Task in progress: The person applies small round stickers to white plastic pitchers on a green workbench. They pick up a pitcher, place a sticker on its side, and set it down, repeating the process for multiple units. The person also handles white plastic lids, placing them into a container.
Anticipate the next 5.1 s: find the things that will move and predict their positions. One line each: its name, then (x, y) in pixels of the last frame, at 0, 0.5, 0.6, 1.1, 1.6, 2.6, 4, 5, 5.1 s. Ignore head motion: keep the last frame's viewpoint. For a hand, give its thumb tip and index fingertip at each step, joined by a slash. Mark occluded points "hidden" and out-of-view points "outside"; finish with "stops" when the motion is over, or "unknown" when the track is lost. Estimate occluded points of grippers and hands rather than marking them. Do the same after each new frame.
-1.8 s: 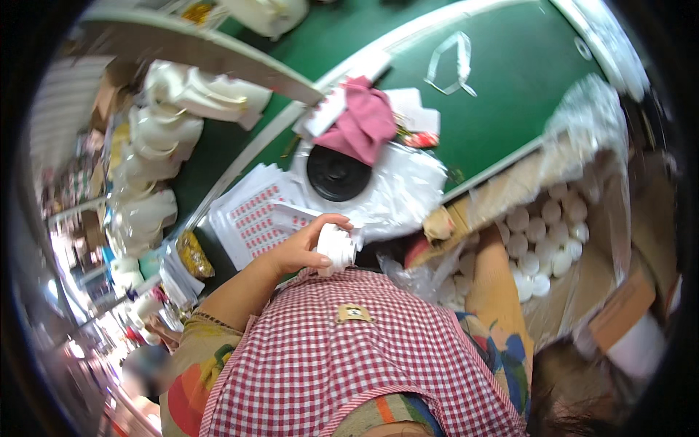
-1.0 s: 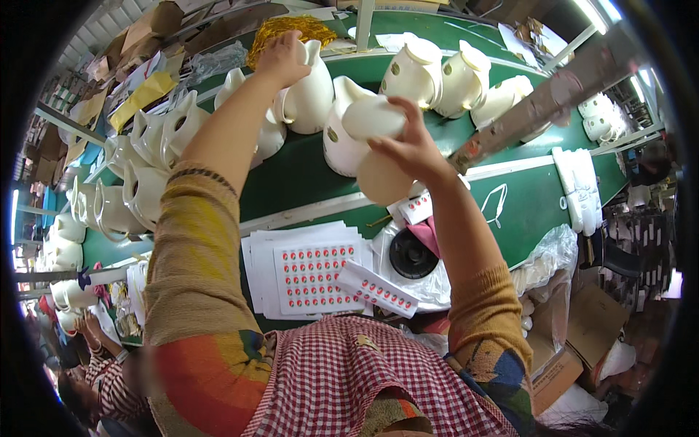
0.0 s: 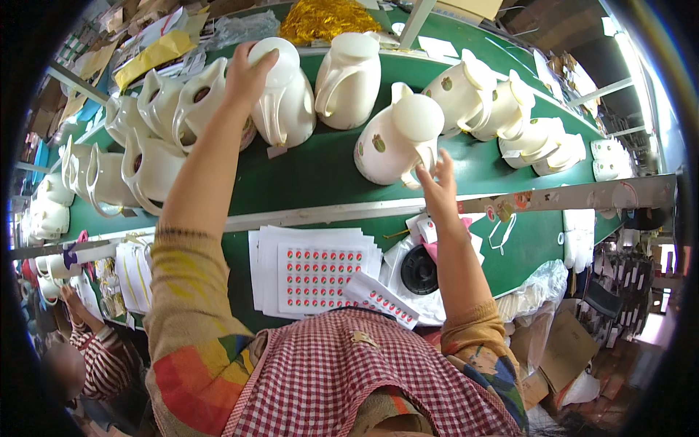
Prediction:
white plastic pitcher: (393, 142) (369, 160) (365, 166) (327, 188) (322, 201) (319, 206) (329, 194) (241, 212) (216, 209)
white plastic lid: (355, 47) (355, 47) (355, 47) (355, 47) (355, 47) (355, 47) (355, 47) (355, 47) (372, 49)
white plastic lid: (417, 117) (382, 139) (382, 148) (375, 160) (352, 166) (348, 175) (346, 169) (225, 207) (202, 206)
white plastic lid: (274, 61) (276, 76) stops
left hand: (277, 54)/(258, 46) (339, 199)/(339, 194) (350, 202)/(350, 201) (337, 206)/(336, 208) (317, 204)/(323, 210) (314, 205)/(317, 216) (312, 200)/(312, 214) (218, 266)/(226, 264) (203, 262)/(212, 266)
right hand: (418, 167)/(434, 154) (346, 204)/(351, 195) (356, 227)/(359, 212) (377, 190)/(364, 127) (360, 201)/(333, 159) (370, 200)/(317, 181) (362, 195)/(326, 149) (379, 82)/(395, 54) (373, 61)/(392, 33)

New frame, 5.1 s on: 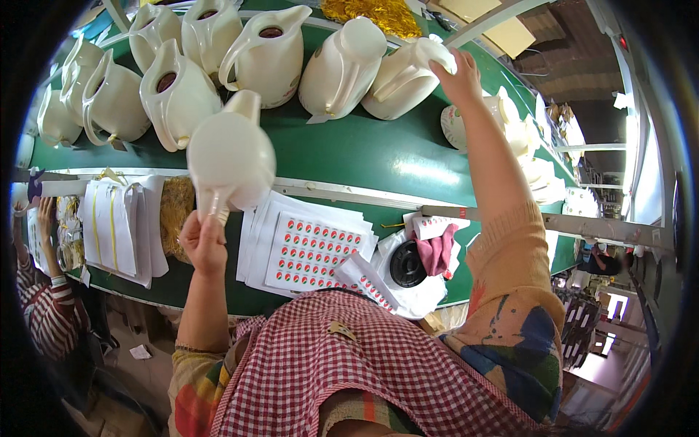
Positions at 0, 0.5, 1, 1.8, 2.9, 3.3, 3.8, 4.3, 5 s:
white plastic pitcher: (404, 81) (405, 80) (406, 94) (374, 176) (379, 177) (376, 175) (381, 185) (383, 205) (383, 205)
white plastic lid: (436, 56) (434, 55) (443, 82) (403, 162) (409, 162) (408, 158) (414, 162) (416, 208) (416, 208)
white plastic lid: (226, 150) (217, 131) stops
left hand: (206, 216)/(215, 223) (266, 225)/(256, 207) (418, 123)/(405, 115) (382, 204)/(368, 193) (382, 197)/(363, 192) (381, 197)/(362, 192) (407, 224)/(391, 219) (366, 150)/(354, 136) (375, 102)/(373, 109)
right hand: (429, 65)/(451, 48) (418, 59)/(433, 36) (429, 94)/(444, 61) (410, 189)/(408, 136) (414, 164)/(420, 135) (410, 182)/(411, 131) (406, 173)/(415, 137) (383, 62)/(401, 30) (376, 59)/(372, 29)

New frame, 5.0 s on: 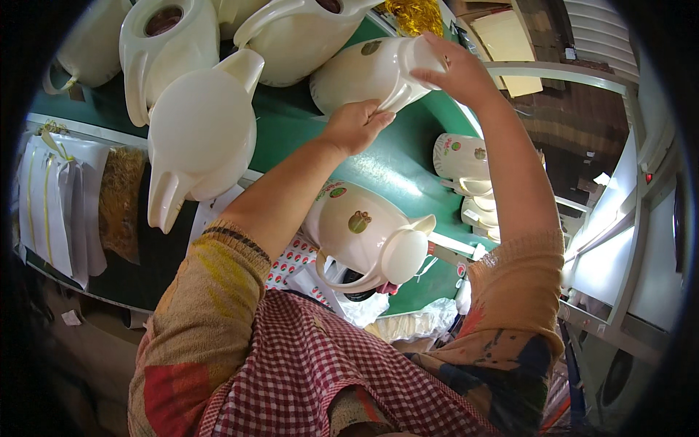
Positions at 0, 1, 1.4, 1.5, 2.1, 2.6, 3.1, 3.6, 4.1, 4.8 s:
white plastic pitcher: (371, 76) (375, 78) (375, 78) (380, 80) (381, 79) (389, 90) (369, 129) (398, 132) stops
white plastic lid: (426, 60) (430, 66) (428, 68) (433, 70) (431, 69) (436, 80) hidden hidden hidden hidden
strip of round stickers: (313, 288) (313, 288) (313, 288) (313, 288) (313, 288) (313, 288) (313, 288) (310, 297) (330, 311) (342, 313)
left hand: (389, 115)/(380, 120) (392, 116)/(386, 118) (391, 117)/(383, 120) (393, 119)/(385, 120) (394, 117)/(388, 120) (392, 115)/(385, 120) (382, 142)/(374, 143) (283, 278)/(284, 252) (319, 308)/(314, 291) (327, 323)/(326, 307)
right hand: (413, 71)/(420, 35) (423, 60)/(435, 39) (423, 57)/(444, 32) (420, 72)/(431, 34) (412, 75)/(425, 44) (413, 80)/(422, 50) (439, 173)/(455, 142) (321, 295)/(322, 285) (342, 324)/(350, 319) (340, 330)/(343, 326)

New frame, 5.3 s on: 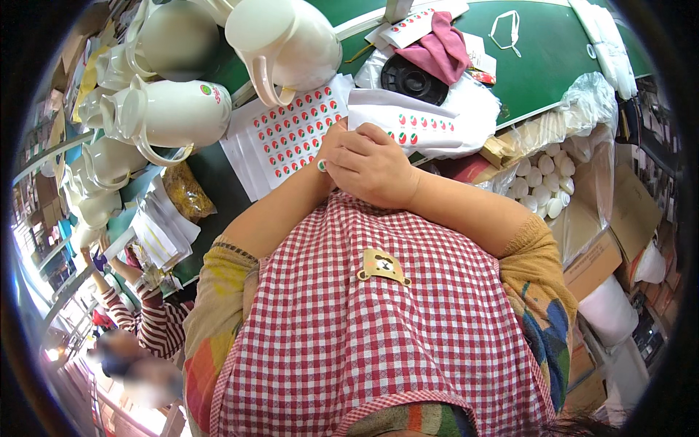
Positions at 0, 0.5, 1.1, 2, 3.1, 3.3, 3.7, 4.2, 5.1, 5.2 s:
strip of round stickers: (402, 120) (385, 115) (380, 116) (409, 125) (391, 116) (389, 118) (383, 125) (382, 128) stops
round red and green sticker: (323, 166) (318, 171) (329, 187) (336, 178) (315, 173) (316, 177) (316, 181) (318, 183) (317, 189) (317, 189)
round red and green sticker: hidden hidden hidden (334, 145) hidden hidden hidden (319, 157) (319, 165) (320, 166)
left hand: (367, 122)/(362, 114) (365, 123)/(359, 115) (381, 134)/(369, 112) (385, 139)/(385, 121) (365, 124)/(372, 113) (366, 128)/(371, 117) (366, 132)/(374, 121) (365, 136)/(372, 122) (370, 146)/(375, 133) (370, 147)/(375, 134)
right hand: (340, 173)/(334, 164) (387, 146)/(391, 132) (393, 144)/(396, 134) (356, 155)/(348, 147) (408, 144)/(409, 136) (406, 146)/(407, 139) (407, 150)/(406, 142) (407, 152)/(405, 145) (407, 162)/(405, 155) (407, 161)/(405, 156)

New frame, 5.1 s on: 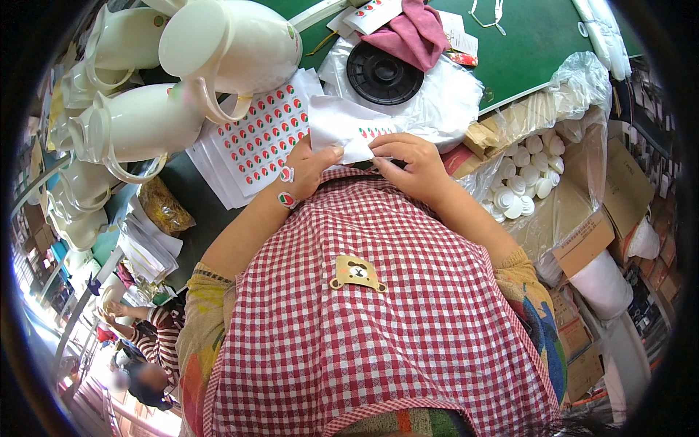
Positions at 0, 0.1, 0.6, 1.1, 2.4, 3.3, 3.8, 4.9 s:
white plastic pitcher: (235, 49) (235, 49) (235, 49) (235, 49) (235, 49) (236, 44) (303, 93) (300, 103)
white plastic lid: (192, 37) (192, 37) (192, 37) (192, 37) (192, 37) (176, 15) (236, 53) (235, 48)
strip of round stickers: (355, 129) (355, 130) (351, 135) (342, 147) (344, 151) (283, 164) stops
round red and green sticker: (286, 199) (286, 200) (285, 203) (279, 199) (274, 194) (208, 160) (228, 111) (245, 106)
round red and green sticker: (286, 174) (287, 175) (286, 178) hidden hidden (197, 129) (220, 84) (235, 79)
round red and green sticker: hidden hidden hidden hidden (367, 170) (398, 119) hidden (332, 118)
left hand: (337, 149)/(344, 131) (337, 150)/(344, 132) (336, 155)/(342, 135) (329, 155)/(343, 138) (326, 159)/(341, 142) (241, 68)/(252, 62) (265, 42)/(275, 42) (280, 34)/(287, 35)
right hand: (380, 162)/(377, 155) (379, 161)/(377, 156) (381, 164)/(379, 157) (374, 176)/(371, 167) (374, 178)/(369, 175) (406, 126)/(405, 123) (322, 172)/(317, 168) (351, 141)/(340, 126)

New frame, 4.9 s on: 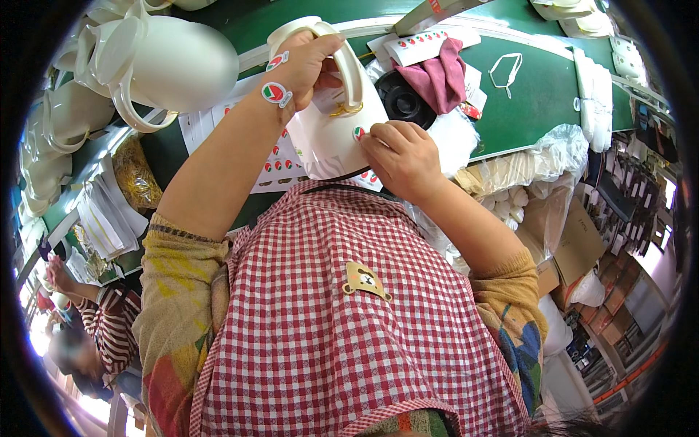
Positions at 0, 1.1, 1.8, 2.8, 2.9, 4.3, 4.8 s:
white plastic pitcher: (333, 109) outside outside outside outside hidden hidden
white plastic pitcher: hidden outside outside (330, 80) (329, 81) (339, 89) (339, 88)
white plastic lid: (297, 32) outside hidden hidden hidden hidden hidden
white plastic lid: hidden outside outside (421, 48) (421, 49) (317, 12) (317, 12)
round red and green sticker: (275, 93) (303, 39) outside (338, 173) (339, 173) (267, 72) (271, 74)
round red and green sticker: (276, 61) (319, 13) outside (356, 153) (358, 154) (359, 131) (357, 123)
left hand: (341, 37)/(342, 40) (379, 6)/outside outside (409, 141)/(423, 122) (410, 141)/(422, 122) (354, 28)/(353, 35) (356, 29)/(354, 32)
right hand: (369, 160)/(367, 143) (403, 174)/(401, 161) (401, 171)/(400, 157) (370, 148)/(355, 130) (372, 150)/(357, 133) (362, 129)/(365, 129) (360, 124)/(365, 122)

